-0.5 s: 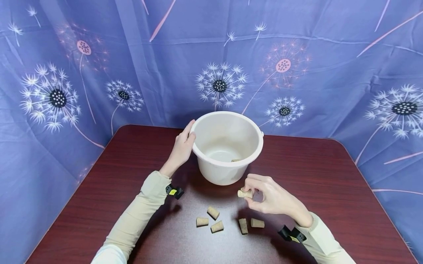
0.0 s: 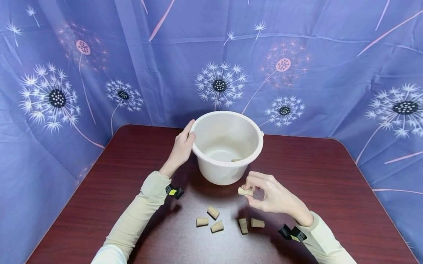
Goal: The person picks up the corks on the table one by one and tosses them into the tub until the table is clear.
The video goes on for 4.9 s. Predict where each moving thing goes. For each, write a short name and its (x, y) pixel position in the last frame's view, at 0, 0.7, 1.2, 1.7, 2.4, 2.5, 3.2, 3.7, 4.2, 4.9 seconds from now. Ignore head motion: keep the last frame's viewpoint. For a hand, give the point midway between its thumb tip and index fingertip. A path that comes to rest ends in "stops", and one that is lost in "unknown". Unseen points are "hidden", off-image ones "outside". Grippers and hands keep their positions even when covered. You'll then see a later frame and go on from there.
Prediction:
tan cork: (246, 191) (247, 188) (249, 186) (250, 183) (251, 178) (251, 177) (253, 170) (252, 158) (255, 150) (254, 147)
right hand: (251, 195) (252, 192) (253, 190) (256, 187) (257, 183) (257, 182) (258, 174) (255, 160) (256, 150) (256, 146)

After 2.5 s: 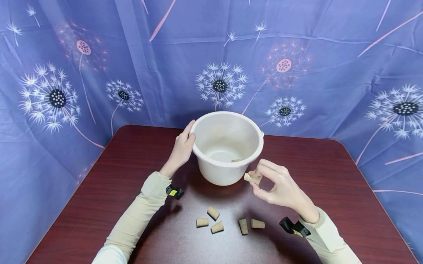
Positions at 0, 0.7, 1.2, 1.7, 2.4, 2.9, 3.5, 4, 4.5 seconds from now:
tan cork: (252, 177) (253, 170) (253, 159) (255, 151) (255, 148) hidden hidden hidden hidden
right hand: (258, 183) (258, 175) (255, 161) (257, 150) (257, 147) (258, 145) (261, 151) (262, 158) (262, 169)

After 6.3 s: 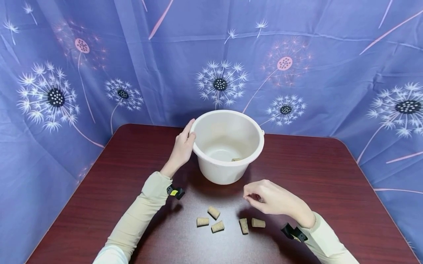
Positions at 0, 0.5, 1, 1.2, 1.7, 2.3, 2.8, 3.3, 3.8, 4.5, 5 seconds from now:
tan cork: (258, 223) (258, 223) (258, 223) (258, 223) (258, 223) (258, 223) (258, 224) (257, 224) (255, 221) (255, 209) (250, 203)
right hand: (249, 200) (255, 204) (250, 207) (250, 207) (252, 212) (252, 219) (253, 224) (257, 230) (256, 225) (256, 211) (251, 206)

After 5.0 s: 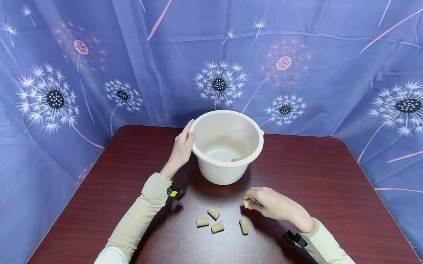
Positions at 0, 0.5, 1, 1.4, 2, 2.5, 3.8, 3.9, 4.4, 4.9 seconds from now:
tan cork: (249, 203) (246, 197) (245, 195) (245, 194) (246, 193) (246, 192) (247, 191) (247, 191) (248, 189) (248, 186)
right hand: (251, 206) (245, 201) (246, 199) (246, 198) (246, 198) (246, 197) (247, 196) (248, 195) (248, 193) (250, 189)

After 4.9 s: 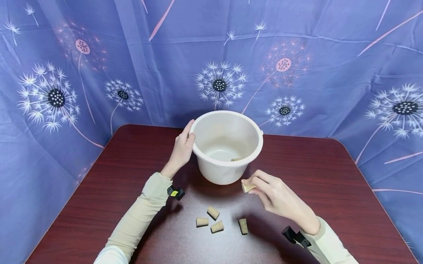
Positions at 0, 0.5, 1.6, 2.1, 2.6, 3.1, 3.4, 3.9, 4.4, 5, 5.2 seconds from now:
tan cork: (249, 186) (249, 184) (249, 179) (250, 175) (251, 171) (251, 169) (251, 167) (250, 162) (249, 158) (248, 152) (248, 151)
right hand: (250, 189) (249, 187) (250, 182) (249, 178) (249, 174) (249, 170) (249, 168) (248, 163) (247, 158) (247, 152) (246, 150)

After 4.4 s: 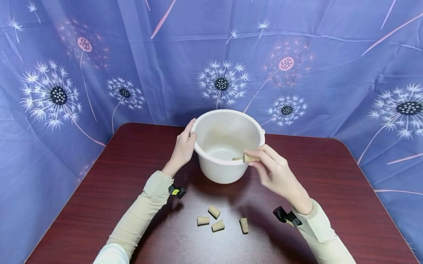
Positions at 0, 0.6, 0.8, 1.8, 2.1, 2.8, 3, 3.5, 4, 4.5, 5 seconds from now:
tan cork: (251, 158) (250, 152) (250, 150) (246, 142) (214, 151) stops
right hand: (249, 158) (249, 151) (248, 149) (247, 142) (247, 143) (253, 158) (254, 163) (250, 184) (241, 209) (242, 219) (241, 223)

